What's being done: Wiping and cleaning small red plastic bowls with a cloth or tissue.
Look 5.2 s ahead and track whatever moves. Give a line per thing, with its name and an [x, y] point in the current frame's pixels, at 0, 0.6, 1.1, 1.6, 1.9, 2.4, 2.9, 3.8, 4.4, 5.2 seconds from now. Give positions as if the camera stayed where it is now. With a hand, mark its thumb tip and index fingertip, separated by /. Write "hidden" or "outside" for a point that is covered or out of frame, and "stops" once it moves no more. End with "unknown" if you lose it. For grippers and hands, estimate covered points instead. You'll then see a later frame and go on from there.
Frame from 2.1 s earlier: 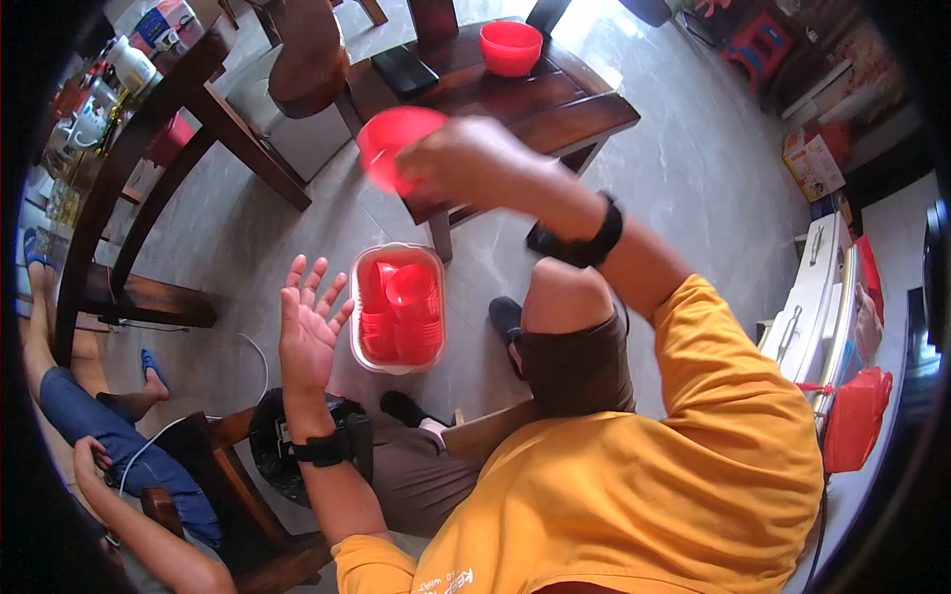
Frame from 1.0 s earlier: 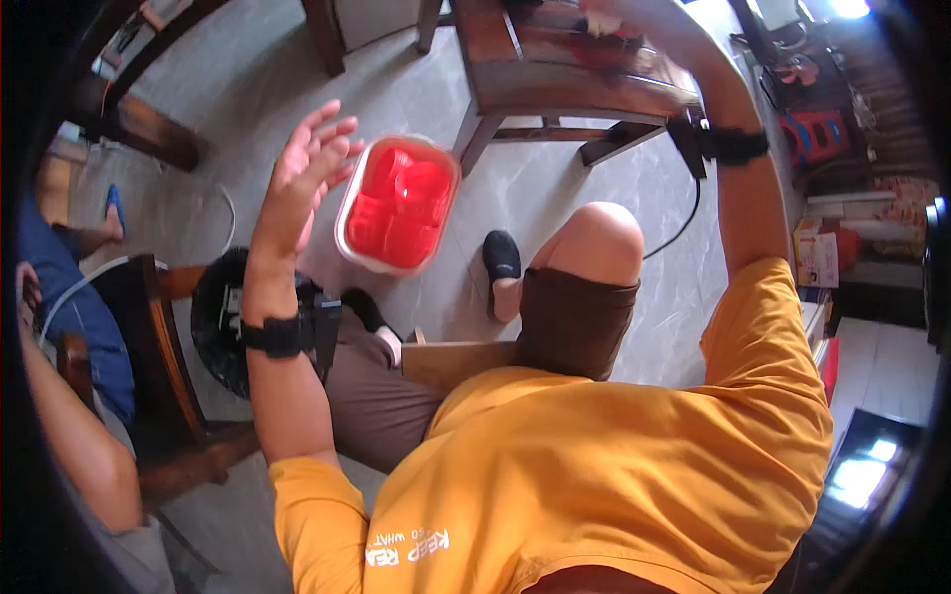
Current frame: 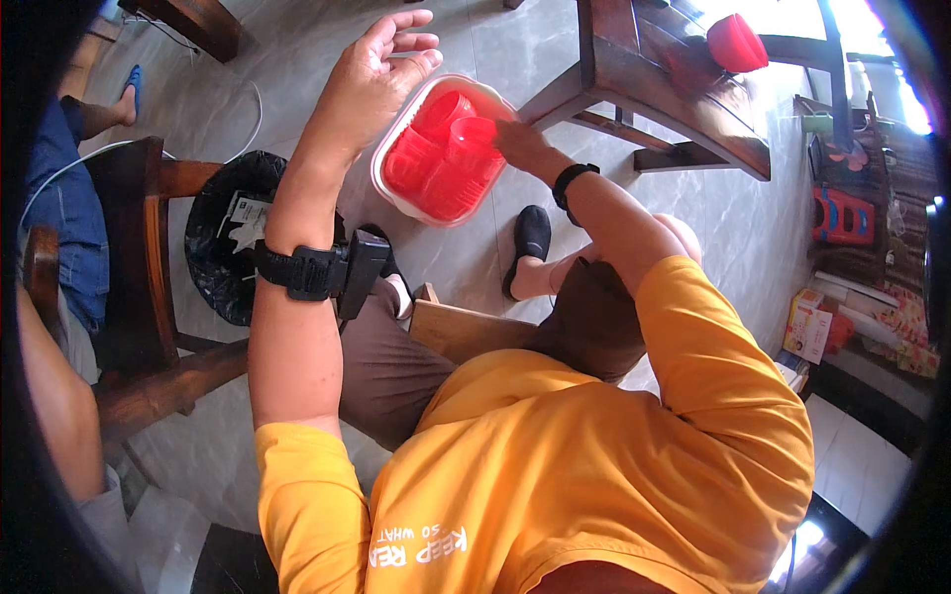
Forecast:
small red plastic bowl: [474, 143] [431, 127] [412, 72] [469, 46] [482, 58] [469, 52] [475, 45] [475, 50] [481, 59] [466, 92]
crumpled white tissue: hidden [533, 107] [526, 54] [460, 60] [476, 11] outside [482, 29] [477, 39] [540, 5] [508, 78]
left hand: [430, 59]/[428, 22] [382, 25]/[423, 25] [357, 37]/[405, 27] [476, 79]/[475, 38] [491, 96]/[488, 44] [477, 108]/[475, 40] [490, 99]/[486, 46] [481, 114]/[485, 60] [434, 58]/[444, 22] [424, 53]/[437, 52]
right hand: [500, 146]/[501, 146] [468, 90]/[457, 111] [516, 19]/[490, 29] [485, 67]/[479, 45] [494, 38]/[491, 7] [518, 17]/outside [506, 45]/[503, 21] [492, 76]/[489, 53] [544, 5]/[520, 5] [521, 63]/[502, 63]

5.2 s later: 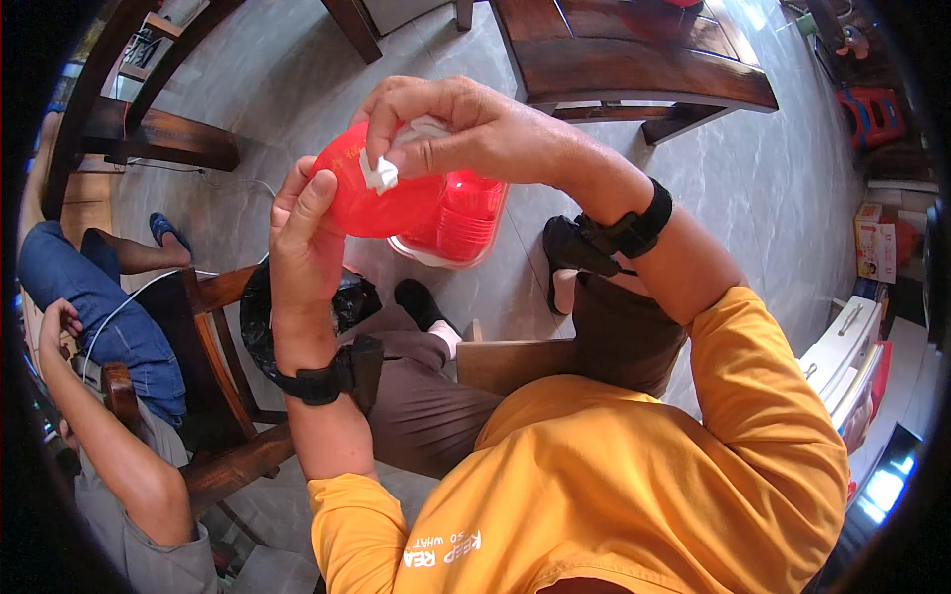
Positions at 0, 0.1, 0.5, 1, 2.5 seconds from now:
small red plastic bowl: [377, 181] [379, 181] [383, 181] [404, 163] [362, 150]
crumpled white tissue: [382, 169] [380, 158] [386, 170] hidden [376, 128]
left hand: [318, 174]/[335, 162] [318, 180]/[332, 164] [336, 166]/[357, 154] [296, 160]/[340, 118] [316, 160]/[311, 122]
right hand: [384, 151]/[374, 156] [387, 159]/[373, 158] [391, 163]/[382, 163] [417, 80]/[400, 85] [381, 129]/[382, 120]

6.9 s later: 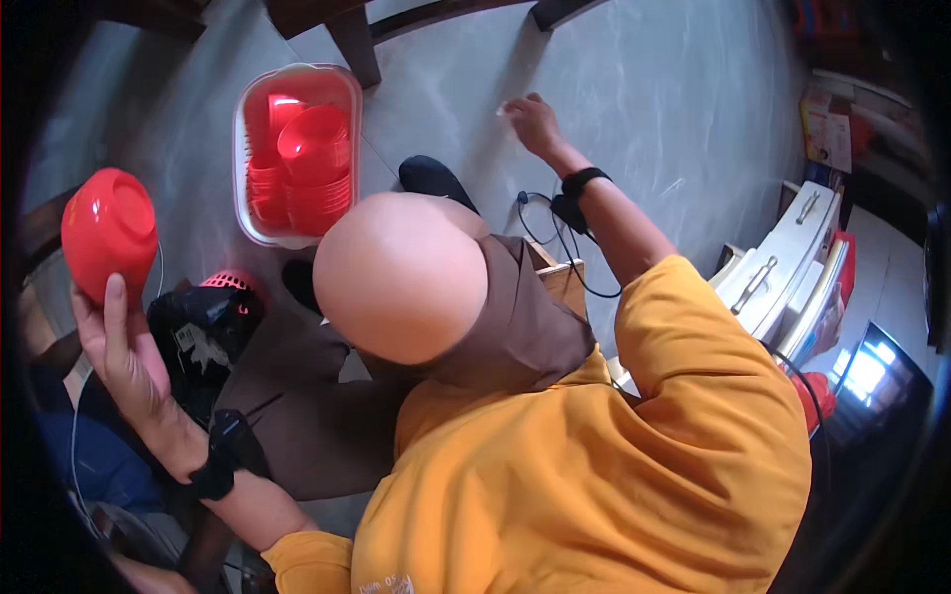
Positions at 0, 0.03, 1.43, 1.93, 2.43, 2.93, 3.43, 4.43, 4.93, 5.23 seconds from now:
small red plastic bowl: [110, 238] [114, 225] [139, 205] [142, 208] [143, 200] [150, 203] [156, 209] [170, 221] [168, 237] [170, 233]
crumpled white tissue: [502, 111] [500, 109] [549, 118] [529, 120] [529, 125] [460, 146] [478, 212] [436, 151] [455, 99] [452, 129]
left hand: [113, 280]/[98, 249] [113, 275]/[99, 245] [130, 258]/[118, 228] [132, 264]/[117, 233] [132, 255]/[121, 224] [140, 256]/[126, 224] unknown
right hand: [518, 117]/[510, 110] [514, 115]/[505, 108] [552, 112]/[555, 111] [519, 128]/[528, 121] [536, 124]/[535, 122] [472, 141]/[468, 138] [482, 209]/[478, 210] [442, 143]/[438, 145] [462, 90]/[457, 91] [456, 124]/[448, 126]

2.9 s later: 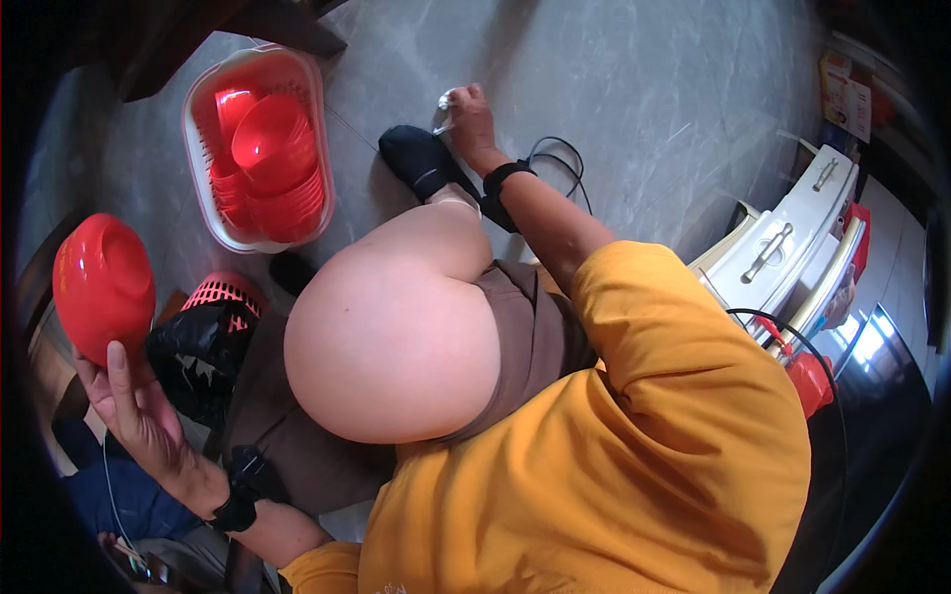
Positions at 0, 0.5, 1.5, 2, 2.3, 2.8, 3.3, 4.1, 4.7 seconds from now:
small red plastic bowl: [103, 290] [110, 295] [125, 306] [131, 319] [130, 318] [126, 311] [132, 304] [140, 312] [140, 327]
crumpled white tissue: [446, 107] [472, 178] [419, 116] [435, 55] [435, 89] [429, 106] [428, 35] [404, 3] [377, 82]
right hand: [460, 101]/[455, 98] [477, 175]/[472, 176] [425, 106]/[420, 109] [443, 43]/[437, 45] [439, 83]/[430, 86] [427, 100]/[426, 104] [421, 8]/[416, 8] outside [391, 72]/[374, 79]

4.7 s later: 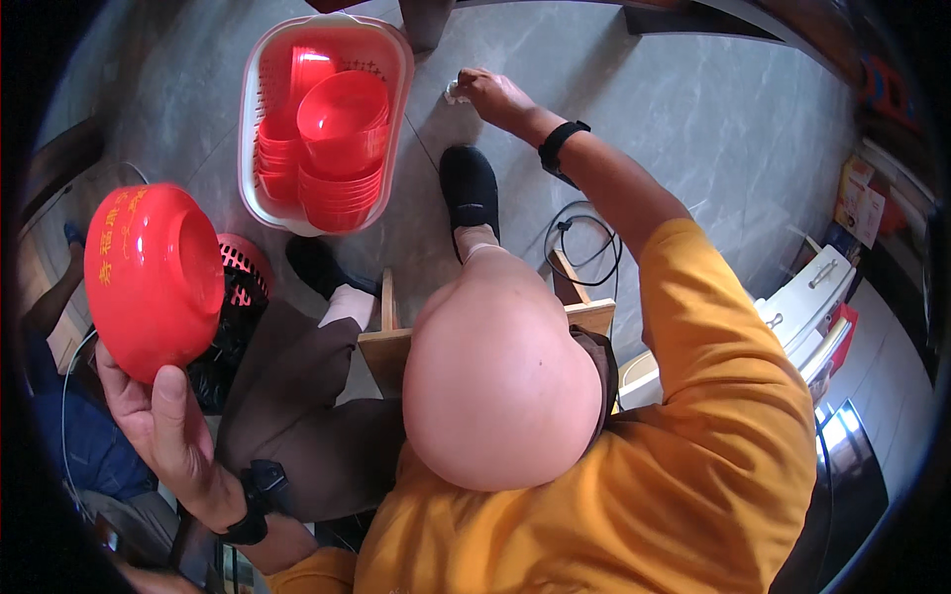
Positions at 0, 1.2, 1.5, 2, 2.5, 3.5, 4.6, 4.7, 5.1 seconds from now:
small red plastic bowl: [155, 282] [152, 274] [155, 269] [152, 296] [147, 299] [155, 284] [146, 299] stops
crumpled white tissue: [455, 92] [490, 74] [421, 96] [471, 86] [491, 118] [548, 80] [534, 136] [533, 137] [519, 141]
left hand: [161, 376]/[124, 307] [158, 372]/[123, 306] [154, 365]/[123, 301] [162, 403]/[118, 328] [155, 417]/[111, 343] [157, 389]/[119, 323] [152, 410]/[112, 349] [151, 408]/[110, 349] [158, 400]/[110, 340]
right hand: [471, 87]/[452, 89] [498, 76]/[480, 74] [432, 85]/[415, 88] [487, 85]/[471, 90] [502, 111]/[492, 121] [554, 82]/[548, 82] [544, 128]/[542, 124] [545, 130]/[544, 125] [529, 150]/[516, 131]

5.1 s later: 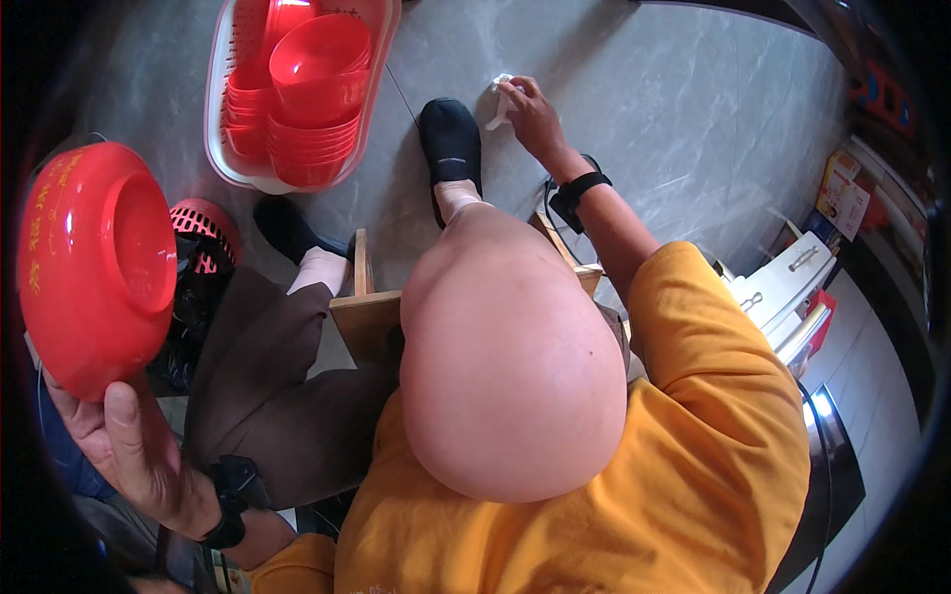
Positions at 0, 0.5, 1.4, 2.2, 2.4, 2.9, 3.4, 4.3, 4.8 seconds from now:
small red plastic bowl: [97, 270] [100, 267] [104, 274] [104, 272] [105, 273] [104, 284] [106, 299] stops
crumpled white tissue: [502, 98] [496, 97] [510, 69] [518, 90] [519, 75] [493, 87] [522, 78] [499, 65] [481, 67]
left hand: [112, 391]/[64, 325] [109, 388]/[73, 327] [109, 398]/[75, 337] [104, 398]/[73, 335] [104, 397]/[73, 333] [106, 413]/[79, 355] [114, 433]/[95, 371] stops
right hand: [512, 107]/[499, 88] [503, 100]/[498, 88] [509, 73]/[511, 78] [526, 84]/[524, 83] [535, 67]/[535, 65] [505, 77]/[504, 75] [523, 79]/[525, 75] [508, 55]/[507, 53] [480, 82]/[479, 70]

